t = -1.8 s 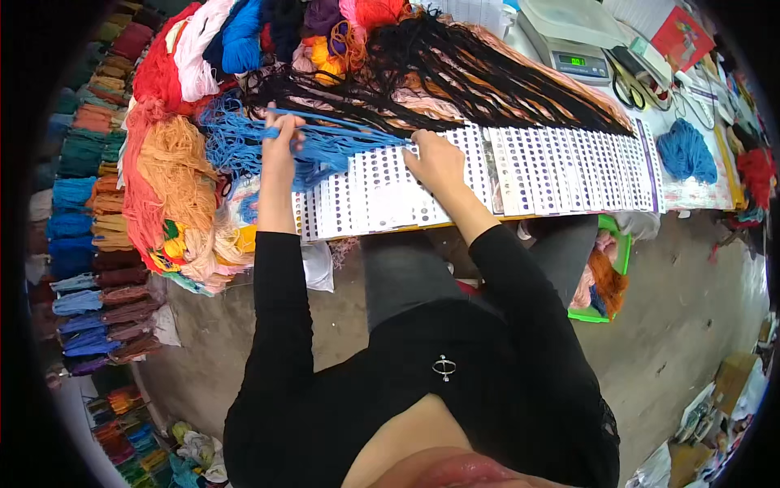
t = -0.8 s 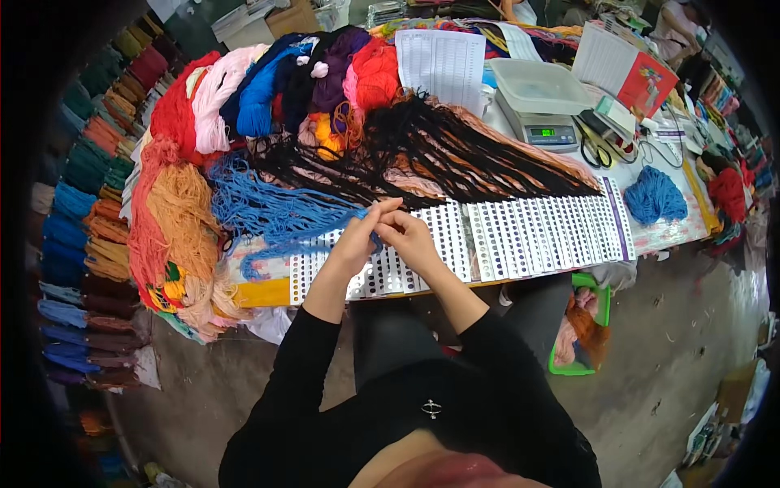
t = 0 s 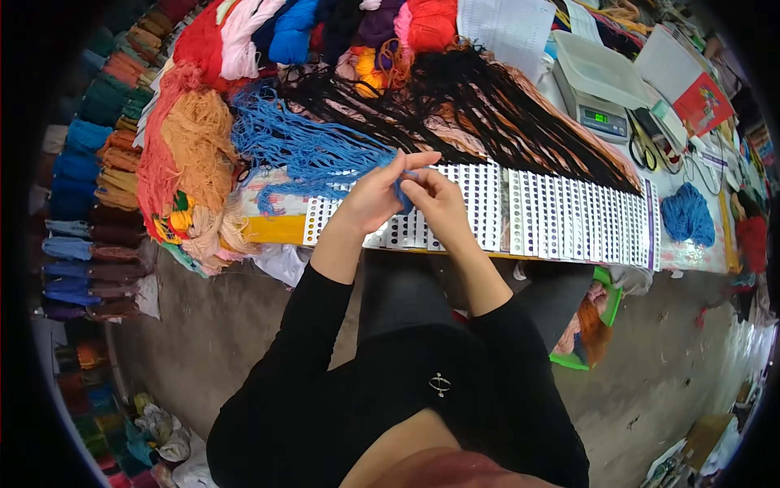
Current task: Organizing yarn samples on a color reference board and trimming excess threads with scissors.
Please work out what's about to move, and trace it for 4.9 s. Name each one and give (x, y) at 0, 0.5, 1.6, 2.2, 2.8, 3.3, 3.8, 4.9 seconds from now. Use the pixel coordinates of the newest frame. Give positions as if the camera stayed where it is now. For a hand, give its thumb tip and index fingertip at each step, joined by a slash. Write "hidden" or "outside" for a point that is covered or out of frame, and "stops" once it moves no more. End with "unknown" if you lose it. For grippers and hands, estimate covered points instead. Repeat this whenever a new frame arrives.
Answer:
bunch of blue yarn strands: (347, 189) (375, 183) (304, 148) (321, 190) (350, 170) (337, 179) (357, 156) (395, 172)
blue yarn strand: hidden hidden (606, 219) (552, 202) (431, 153) (392, 144) hidden hidden
left hand: (399, 150)/(436, 159) (370, 142)/(408, 147) (300, 104)/(326, 101) (439, 167)/(441, 168) (370, 105)/(387, 105) (331, 117)/(341, 118) (360, 119)/(383, 124) (387, 129)/(426, 144)
right hand: (407, 182)/(404, 180) (420, 179)/(415, 183) (544, 141)/(543, 130) (454, 167)/(452, 170) (450, 169)/(454, 172) (440, 176)/(451, 166) (440, 170)/(445, 167) (449, 175)/(442, 185)

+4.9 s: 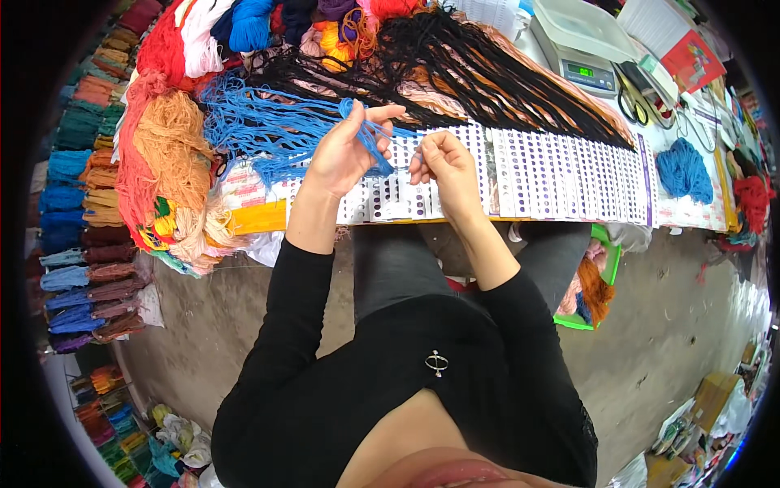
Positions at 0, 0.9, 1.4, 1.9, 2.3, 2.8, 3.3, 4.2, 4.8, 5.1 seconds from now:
bunch of blue yarn strands: (369, 144) (219, 179) (172, 188) (237, 130) (299, 168) (301, 168) (292, 163) (254, 176) (403, 137) (393, 132)
blue yarn strand: hidden (597, 169) (470, 38) (509, 83) (551, 148) (552, 149) (527, 153) hidden hidden hidden
left hand: (356, 100)/(399, 111) (139, 158)/(146, 145) (119, 149)/(123, 137) (193, 65)/(213, 46) (407, 124)/(423, 137) (433, 132)/(435, 136) (400, 103)/(417, 96) (330, 85)/(355, 89) (396, 97)/(438, 109) (380, 89)/(423, 98)
right hand: (426, 140)/(420, 151) (725, 177)/(720, 179) unknown

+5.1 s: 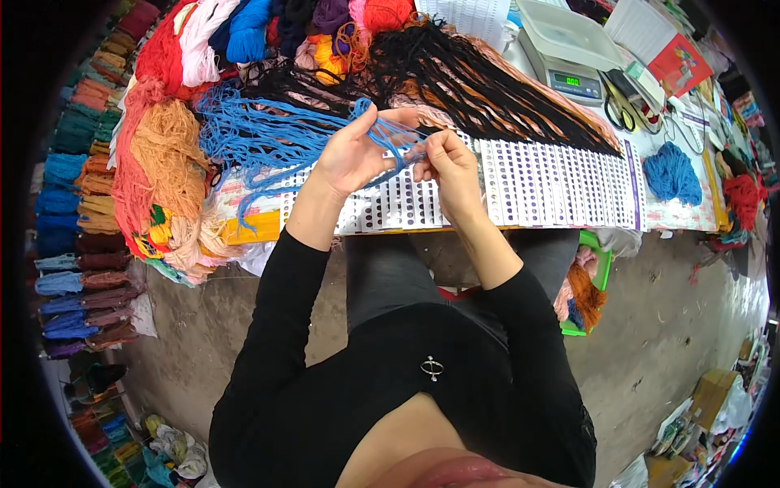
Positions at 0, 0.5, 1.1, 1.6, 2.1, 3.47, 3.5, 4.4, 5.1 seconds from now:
bunch of blue yarn strands: (385, 144) (312, 184) (208, 184) (298, 184) (298, 182) (240, 160) (247, 158) (392, 147) (385, 150)
blue yarn strand: hidden (487, 124) (613, 182) (554, 166) (556, 166) (322, 110) (327, 109) hidden hidden
left hand: (373, 102)/(414, 111) (268, 119)/(269, 147) (133, 157)/(141, 138) (408, 135)/(426, 150) (437, 138)/(439, 145) (242, 77)/(246, 84) (242, 77)/(244, 87) (383, 105)/(425, 114) (372, 106)/(414, 113)
right hand: (434, 136)/(427, 150) (564, 125)/(549, 120) (718, 145)/(710, 140) (448, 143)/(447, 150) (445, 139)/(445, 143) (430, 149)/(441, 144) (431, 149)/(442, 145) (440, 141)/(434, 148) (429, 145)/(423, 155)

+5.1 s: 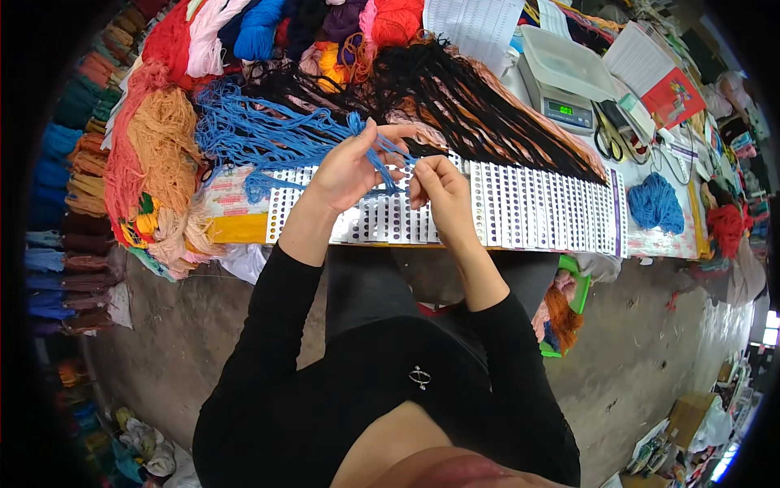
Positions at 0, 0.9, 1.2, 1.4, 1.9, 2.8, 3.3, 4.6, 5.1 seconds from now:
bunch of blue yarn strands: (378, 165) (264, 181) (201, 176) (191, 177) (289, 186) (275, 182) (320, 170) (316, 187) (315, 188)
blue yarn strand: hidden (532, 165) (597, 197) (589, 202) (558, 221) (512, 189) (387, 132) hidden hidden
left hand: (370, 119)/(410, 130) (186, 155)/(191, 161) (136, 170)/(148, 151) (123, 127)/(143, 102) (411, 145)/(425, 163) (381, 100)/(399, 99) (317, 104)/(328, 103) (407, 128)/(446, 150) (399, 125)/(440, 145)
right hand: (421, 163)/(414, 172) (641, 169)/(634, 161) (730, 225)/(726, 226) (710, 162)/(708, 154) (448, 161)/(448, 168) (444, 161)/(450, 163) (432, 170)/(444, 160) (420, 166)/(417, 170) (427, 166)/(424, 173)

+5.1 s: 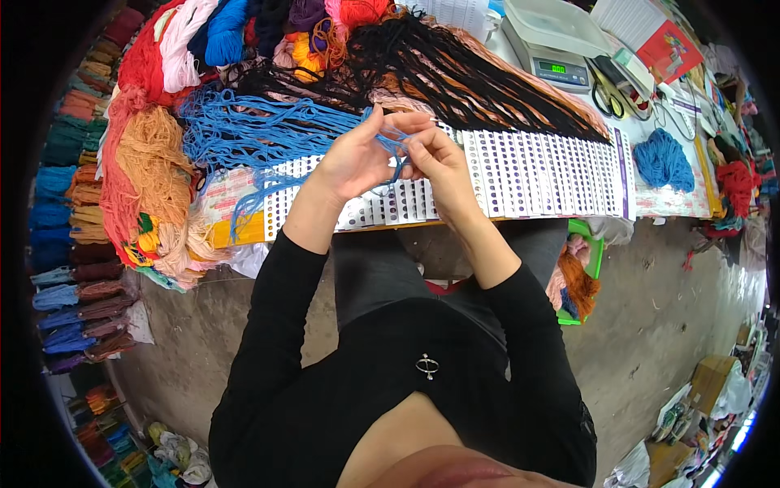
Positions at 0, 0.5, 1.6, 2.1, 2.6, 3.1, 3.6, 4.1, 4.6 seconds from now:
bunch of blue yarn strands: (299, 181) (289, 183) (217, 162) (300, 193) (379, 184) (283, 171) (308, 169) (302, 172) (301, 169)
blue yarn strand: hidden hidden (528, 109) (522, 193) (441, 60) (518, 114) (565, 160) (549, 157) (550, 158)
left hand: (376, 103)/(423, 117) (361, 98)/(406, 115) (150, 166)/(158, 162) (238, 77)/(270, 64) (405, 102)/(421, 128) (213, 143)/(221, 151) (396, 116)/(415, 130) (423, 122)/(427, 138) (437, 129)/(439, 136)
right hand: (412, 141)/(410, 149) (423, 136)/(416, 145) (703, 149)/(699, 141) (574, 70)/(566, 66) outside (697, 133)/(692, 136) (461, 130)/(461, 131) (444, 132)/(444, 140) (443, 128)/(445, 136)

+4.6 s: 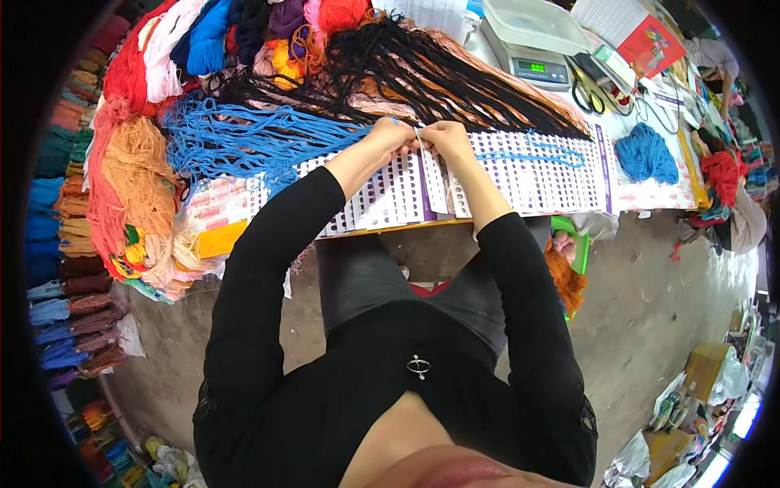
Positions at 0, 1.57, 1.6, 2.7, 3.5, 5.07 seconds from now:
bunch of blue yarn strands: (283, 177) (252, 184) (267, 175) (195, 203) (264, 191) (302, 181)
blue yarn strand: (530, 156) (300, 124) (318, 122) hidden hidden hidden
left hand: (416, 132)/(418, 138) (219, 89)/(232, 98) (230, 85)/(244, 94) (108, 186)/(114, 172) (372, 201)/(380, 202) (247, 121)/(277, 127)
right hand: (422, 131)/(424, 139) (406, 143)/(417, 134) (412, 142)/(422, 135) (531, 115)/(525, 121) (415, 151)/(418, 154) (548, 10)/(545, 12)

